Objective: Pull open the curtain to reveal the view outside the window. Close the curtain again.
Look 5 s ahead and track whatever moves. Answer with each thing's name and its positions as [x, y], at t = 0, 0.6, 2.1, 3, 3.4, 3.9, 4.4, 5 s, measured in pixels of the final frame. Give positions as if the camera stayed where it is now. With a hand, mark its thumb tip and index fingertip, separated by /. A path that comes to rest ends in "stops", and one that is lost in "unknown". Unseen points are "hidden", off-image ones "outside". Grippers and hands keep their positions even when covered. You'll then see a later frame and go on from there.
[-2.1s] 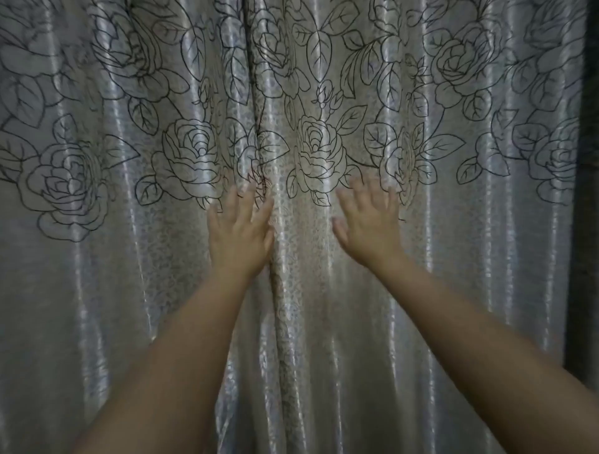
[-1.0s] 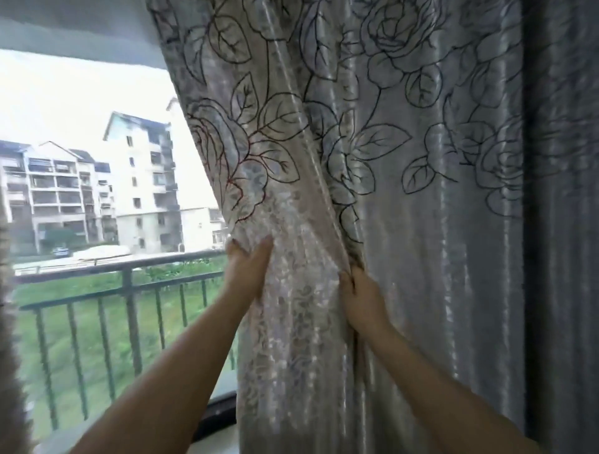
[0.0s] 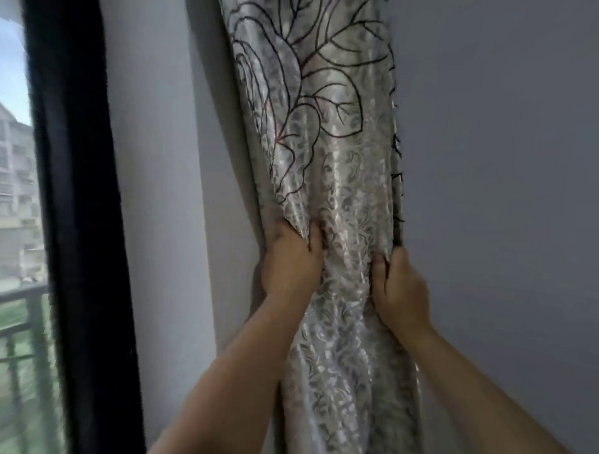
silver rose-patterned curtain panel: [332, 225] [359, 214] [364, 195] [377, 285] hidden hidden hidden hidden
left hand: [311, 216]/[287, 228] [343, 212]/[328, 209] [342, 227]/[334, 228] outside unknown
right hand: [374, 254]/[381, 263] [377, 231]/[382, 238] [382, 189]/[383, 192] [277, 323]/[281, 264] unknown

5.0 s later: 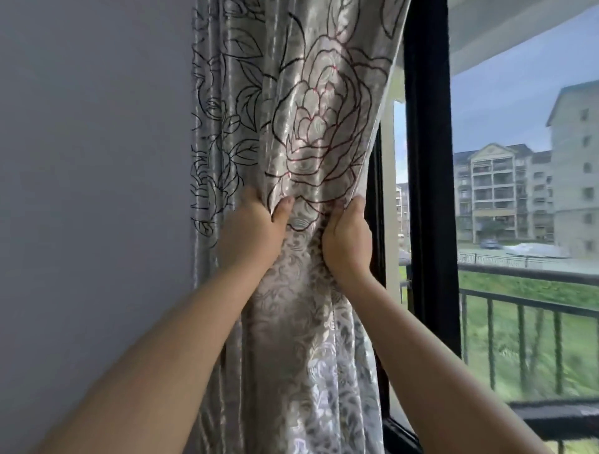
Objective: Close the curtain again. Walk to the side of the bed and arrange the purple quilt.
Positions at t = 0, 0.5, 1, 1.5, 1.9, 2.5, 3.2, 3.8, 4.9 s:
silver rose-patterned curtain panel: [290, 220] [228, 219] [208, 220] [194, 214] [194, 225] [180, 211] [199, 257] [182, 295] hidden
left hand: [287, 187]/[264, 195] [225, 197]/[212, 222] [203, 199]/[203, 207] [196, 218]/[193, 220] [197, 193]/[187, 189] [176, 182]/[168, 183] [178, 255]/[177, 247] outside unknown
right hand: [340, 203]/[349, 196] [261, 204]/[262, 209] [236, 204]/[239, 206] [222, 219]/[228, 218] [219, 192]/[231, 194] [208, 184]/[214, 187] [212, 252]/[210, 240] outside unknown

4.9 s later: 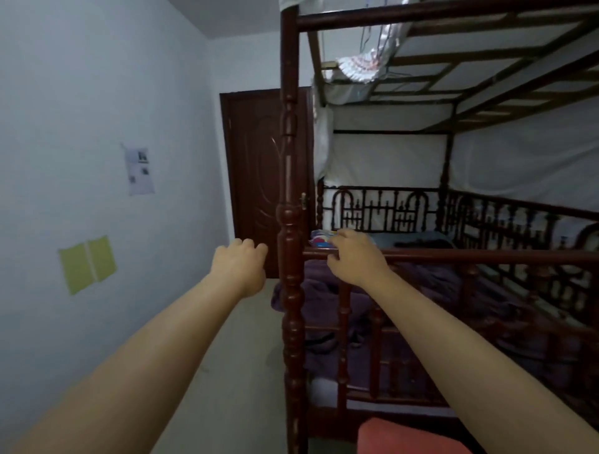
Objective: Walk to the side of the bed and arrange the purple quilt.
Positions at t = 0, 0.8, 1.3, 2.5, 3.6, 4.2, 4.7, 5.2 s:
purple plush quilt: [421, 304] [421, 304] [421, 304] [421, 304] [413, 276] [429, 293] [431, 272] [410, 250]
left hand: [261, 261]/[258, 248] [201, 225]/[199, 221] [250, 229]/[252, 225] [385, 261]/[391, 261] [413, 273]/[424, 267] [415, 296]/[421, 300] [419, 275]/[422, 276] [420, 266]/[419, 271]
right hand: [330, 254]/[329, 239] [232, 225]/[234, 222] [270, 229]/[274, 228] [408, 274]/[409, 280] [403, 284]/[407, 284] [440, 322]/[436, 338] [461, 286]/[473, 291] [460, 258]/[469, 255]

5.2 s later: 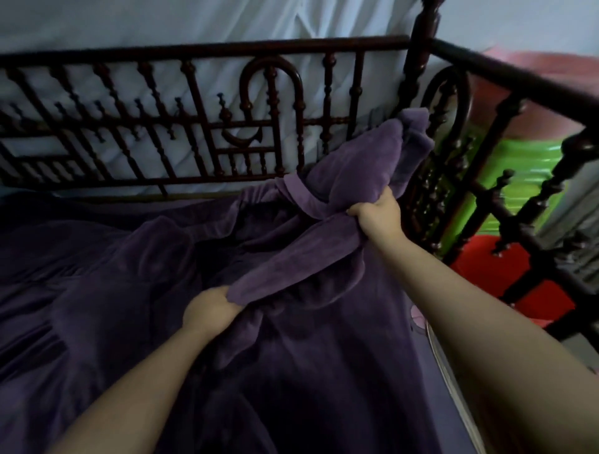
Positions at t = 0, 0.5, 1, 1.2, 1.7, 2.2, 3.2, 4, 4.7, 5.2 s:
purple plush quilt: [178, 290] [200, 297] [227, 304] [229, 313] [239, 292] [252, 263] [264, 286] [200, 328] [156, 425] [168, 438]
left hand: [252, 293]/[246, 300] [387, 230]/[354, 213] [310, 302]/[297, 288] [300, 307]/[280, 282] [283, 269]/[280, 273] [291, 229]/[284, 222] [323, 289]/[313, 275] [214, 403]/[220, 383] outside outside
right hand: [349, 207]/[363, 188] [422, 182]/[413, 177] [375, 286]/[381, 288] [360, 280]/[386, 281] [371, 240]/[377, 239] [398, 178]/[415, 164] [341, 307]/[344, 295] [268, 428]/[269, 415] outside outside

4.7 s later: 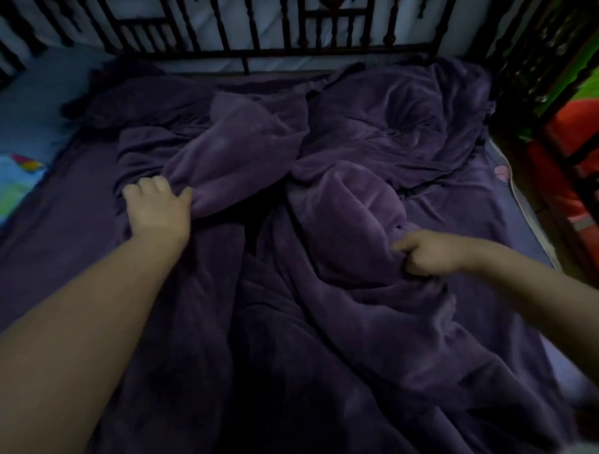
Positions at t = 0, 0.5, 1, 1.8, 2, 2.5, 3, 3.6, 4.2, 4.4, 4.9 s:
purple plush quilt: [276, 225] [276, 249] [315, 274] outside outside outside [378, 335] [501, 334] [475, 318] [466, 325] [444, 315]
left hand: [179, 199]/[185, 183] [284, 292]/[280, 273] [301, 314]/[296, 294] outside outside outside outside outside/[532, 378] outside outside outside
right hand: [414, 271]/[403, 278] [381, 369]/[347, 350] [409, 344]/[404, 327] outside outside outside outside outside outside outside outside/[502, 434]

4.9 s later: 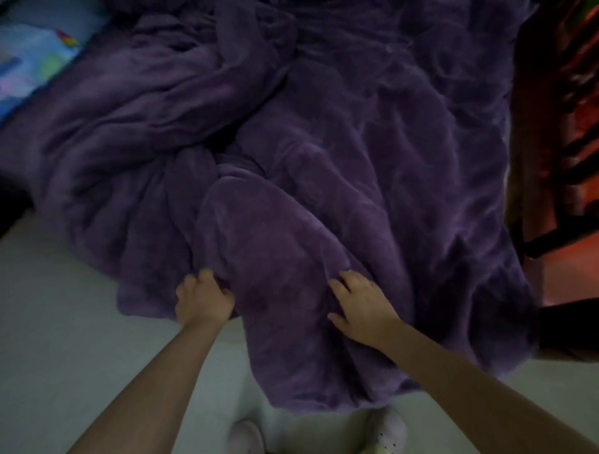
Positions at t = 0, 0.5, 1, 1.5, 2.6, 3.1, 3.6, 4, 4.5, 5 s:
purple plush quilt: [299, 159] [236, 173] [165, 207] [194, 171] [174, 65] [101, 48] outside outside [40, 22] [107, 10]
left hand: [221, 289]/[205, 274] [186, 295]/[138, 259] [65, 250]/[85, 240] [37, 298]/[54, 285] [88, 119]/[81, 85] [16, 103]/[9, 97] outside outside outside [64, 18]/[69, 26]
right hand: [326, 311]/[328, 272] [238, 302]/[273, 279] [239, 330]/[224, 320] [189, 342]/[201, 336] [194, 100]/[240, 101] [115, 34]/[132, 30] outside outside [38, 6]/[51, 18] outside

